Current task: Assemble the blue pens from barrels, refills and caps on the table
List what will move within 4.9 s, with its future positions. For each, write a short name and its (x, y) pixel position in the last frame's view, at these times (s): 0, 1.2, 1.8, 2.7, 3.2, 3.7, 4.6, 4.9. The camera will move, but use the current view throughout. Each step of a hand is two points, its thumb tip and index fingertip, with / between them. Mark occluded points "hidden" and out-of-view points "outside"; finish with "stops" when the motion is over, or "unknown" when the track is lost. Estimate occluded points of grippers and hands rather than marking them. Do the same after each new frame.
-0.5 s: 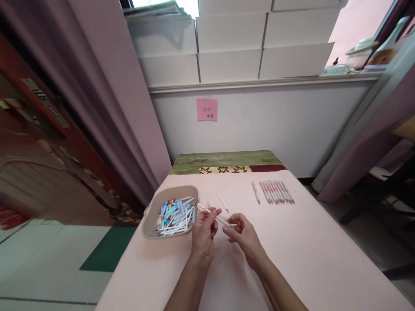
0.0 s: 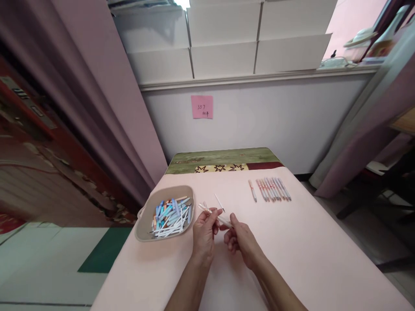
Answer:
pale pink pen barrel: (252, 191) (252, 191) (251, 186) (217, 217) (219, 212) (217, 202) (212, 197) (206, 205)
white pen refill: hidden (225, 210) (211, 200) stops
left hand: (217, 209)/(216, 210) (214, 224)/(211, 219) (219, 222)/(225, 218) (216, 209)/(216, 211) (217, 205)/(217, 208) (216, 197)/(218, 200) (214, 193)/(214, 196) (212, 208)/(207, 202)
right hand: (227, 217)/(224, 228) (234, 213)/(234, 213) (248, 197)/(249, 197) (227, 215)/(221, 230) (227, 213)/(226, 222) (227, 208)/(227, 212) (231, 207)/(230, 214) (234, 205)/(234, 205)

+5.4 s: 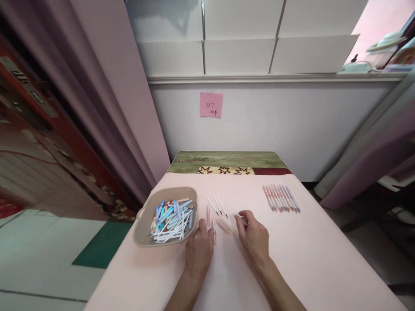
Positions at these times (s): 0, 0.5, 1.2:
pale pink pen: (267, 198) (267, 198) (229, 212)
left hand: (209, 230)/(207, 226) (207, 231)/(206, 225) (227, 209)/(225, 205)
right hand: (236, 217)/(237, 216) (255, 205)/(254, 206) (240, 213)/(242, 218)

